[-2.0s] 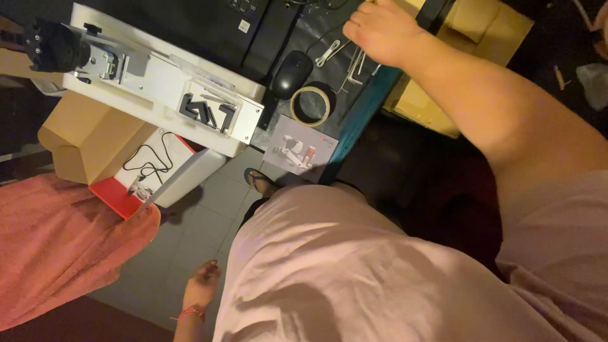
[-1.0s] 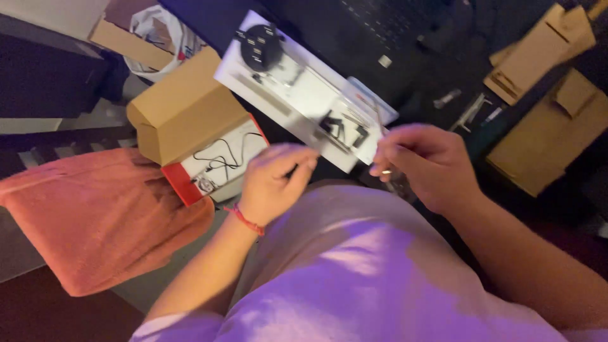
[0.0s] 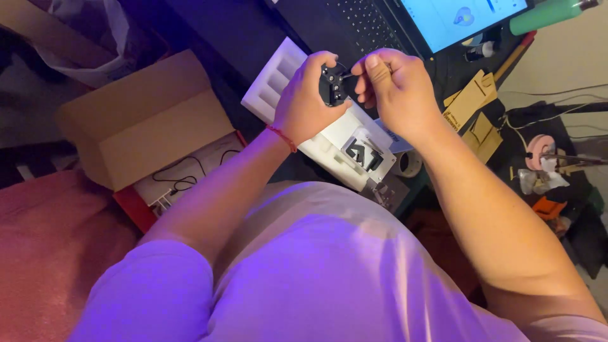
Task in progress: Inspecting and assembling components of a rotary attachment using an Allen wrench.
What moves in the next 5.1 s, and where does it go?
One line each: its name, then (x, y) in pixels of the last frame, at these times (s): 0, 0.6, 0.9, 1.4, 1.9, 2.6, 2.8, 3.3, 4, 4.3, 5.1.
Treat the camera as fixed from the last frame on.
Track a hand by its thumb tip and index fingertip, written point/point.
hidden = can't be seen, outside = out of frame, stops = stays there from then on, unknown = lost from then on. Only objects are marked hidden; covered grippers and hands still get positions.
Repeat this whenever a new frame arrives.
long silver Allen wrench: (350, 76) (348, 76) (348, 76) (361, 77) (361, 75) (358, 79) (361, 80) (372, 69) (364, 68) (371, 70) (370, 64)
left hand: (347, 105)/(333, 63) (347, 103)/(334, 69) (347, 103)/(334, 70) (346, 105)/(336, 70) (346, 106)/(337, 69) (343, 107)/(335, 73) (341, 106)/(333, 74) (358, 78)/(367, 75) (367, 78)/(351, 74) (365, 69)/(365, 74) (362, 79)/(359, 80)
right hand: (368, 56)/(355, 75) (359, 62)/(354, 78) (360, 71)/(365, 80) (377, 86)/(369, 96) (384, 80)/(375, 94) (387, 82)/(372, 90) (398, 77)/(363, 81) (378, 48)/(374, 42) (373, 65)/(381, 62) (398, 68)/(377, 68) (399, 72)/(371, 55)

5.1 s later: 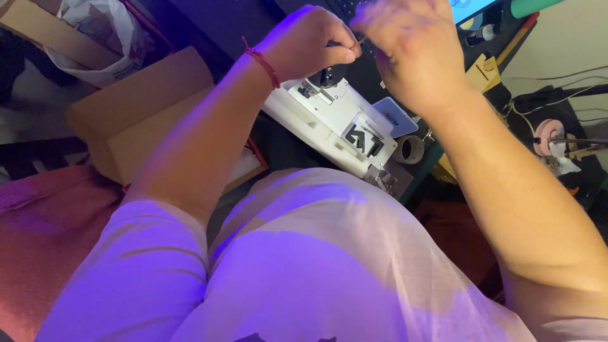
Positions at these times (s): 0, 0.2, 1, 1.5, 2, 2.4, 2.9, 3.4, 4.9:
long silver Allen wrench: (361, 40) (359, 37) (368, 36) (372, 35) (449, 147) (438, 196) (438, 191) (446, 192) (429, 200)
left hand: (355, 57)/(353, 58) (363, 54)/(333, 53) (362, 57)/(348, 49) (319, 50)/(331, 50) (342, 62)/(328, 52) (334, 56)/(332, 53) (339, 60)/(336, 50) (326, 50)/(318, 52) (338, 58)/(336, 54)
right hand: (389, 45)/(360, 28) (394, 19)/(394, 16) (396, 28)/(396, 16) (391, 45)/(381, 26) (464, 157)/(466, 147) (451, 209)/(450, 198) (449, 203)/(447, 192) (459, 203)/(455, 193) (443, 214)/(439, 200)

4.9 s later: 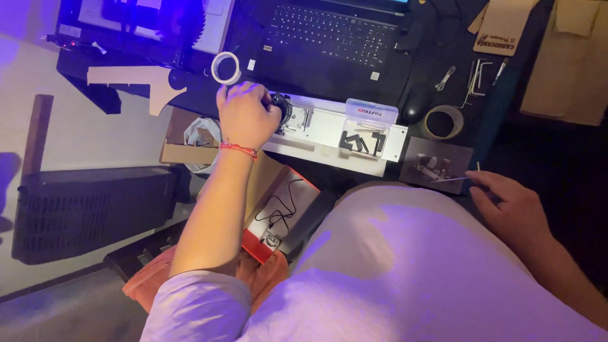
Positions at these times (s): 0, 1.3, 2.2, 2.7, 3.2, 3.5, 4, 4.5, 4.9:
long silver Allen wrench: (452, 180) (425, 180) (412, 181) (318, 92) (255, 90) (253, 94) (249, 99) (251, 100) (262, 96)
small black chuck jaw: hidden hidden hidden hidden hidden hidden (252, 104) (253, 104) (271, 104)
left hand: (268, 109)/(268, 106) (267, 105)/(265, 107) (267, 105)/(265, 112) (265, 102)/(261, 105) (259, 102)/(266, 101) (264, 100)/(256, 111) (273, 99)/(263, 104) (275, 103)/(262, 102) (273, 107)/(273, 104)
right hand: (475, 191)/(468, 176) (441, 193)/(438, 178) (430, 193)/(427, 178) (318, 109)/(313, 109) (258, 92)/(256, 89) (256, 95)/(248, 90) (243, 83)/(245, 77) (256, 95)/(251, 102) (270, 80)/(262, 78)

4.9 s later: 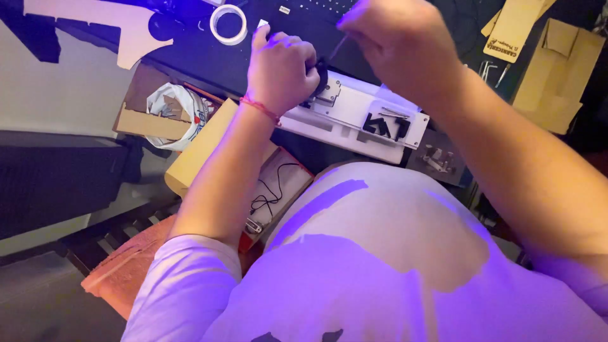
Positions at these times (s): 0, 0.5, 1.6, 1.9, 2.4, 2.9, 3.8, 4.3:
long silver Allen wrench: (337, 48) (437, 95) (467, 142) (471, 148) (446, 117) (328, 53) (318, 60) (318, 58)
small black chuck jaw: (309, 67) hidden (347, 104) (391, 129) hidden hidden hidden hidden
left hand: (311, 70)/(310, 67) (313, 67)/(301, 71) (352, 95)/(348, 108) (398, 125)/(390, 130) (349, 84)/(352, 86) (330, 84)/(317, 52) (324, 68)/(321, 57) (325, 71)/(323, 60)
right hand: (350, 30)/(347, 24) (459, 81)/(464, 84) (494, 135)/(494, 137) (493, 143)/(491, 142) (459, 106)/(463, 105) (331, 34)/(326, 28) (331, 40)/(323, 46) (335, 33)/(326, 38)

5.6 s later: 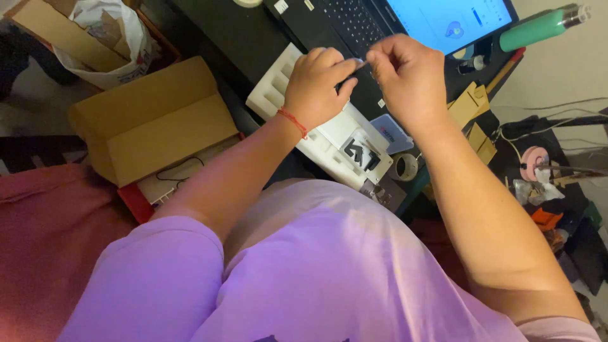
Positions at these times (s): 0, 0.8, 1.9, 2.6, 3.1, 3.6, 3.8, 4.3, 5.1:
long silver Allen wrench: (361, 65) (367, 68) (375, 67) (364, 59) (372, 62) (382, 67) (385, 66) (386, 57) (380, 63)
left hand: (352, 80)/(359, 65) (353, 76)/(357, 75) (362, 77)/(364, 69) (368, 77)/(369, 75) (373, 78)/(354, 69) (376, 76)/(369, 76) (380, 80)/(368, 73) (373, 70)/(368, 73) (374, 74)/(360, 74)
right hand: (375, 54)/(374, 65) (374, 74)/(381, 85) (370, 80)/(375, 49) (389, 64)/(373, 61) (375, 65)/(385, 52) (419, 50)/(407, 19) (401, 48)/(402, 32) (412, 62)/(388, 37) (398, 56)/(395, 28)

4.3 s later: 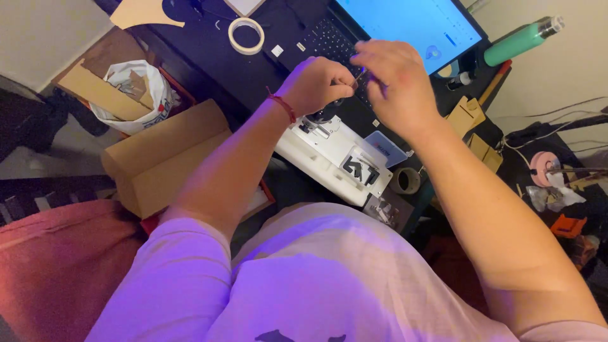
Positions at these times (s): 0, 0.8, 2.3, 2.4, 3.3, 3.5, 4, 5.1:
long silver Allen wrench: (359, 78) (354, 83) (353, 89) (357, 85) (440, 114) (461, 154) (466, 217) (417, 187)
small black chuck jaw: hidden hidden hidden hidden (345, 102) (360, 113) (373, 170) (373, 167)
left hand: (352, 91)/(348, 93) (354, 93)/(341, 94) (358, 96)/(335, 89) (354, 95)/(340, 92) (346, 110)/(344, 102) (366, 118)/(367, 109) (373, 168)/(378, 162) (371, 174)/(376, 161)
right hand: (380, 79)/(355, 60) (365, 75)/(359, 53) (366, 82)/(356, 88) (366, 82)/(356, 86) (473, 111)/(469, 114) (492, 157)/(492, 159) (483, 222)/(485, 222) (427, 188)/(422, 195)

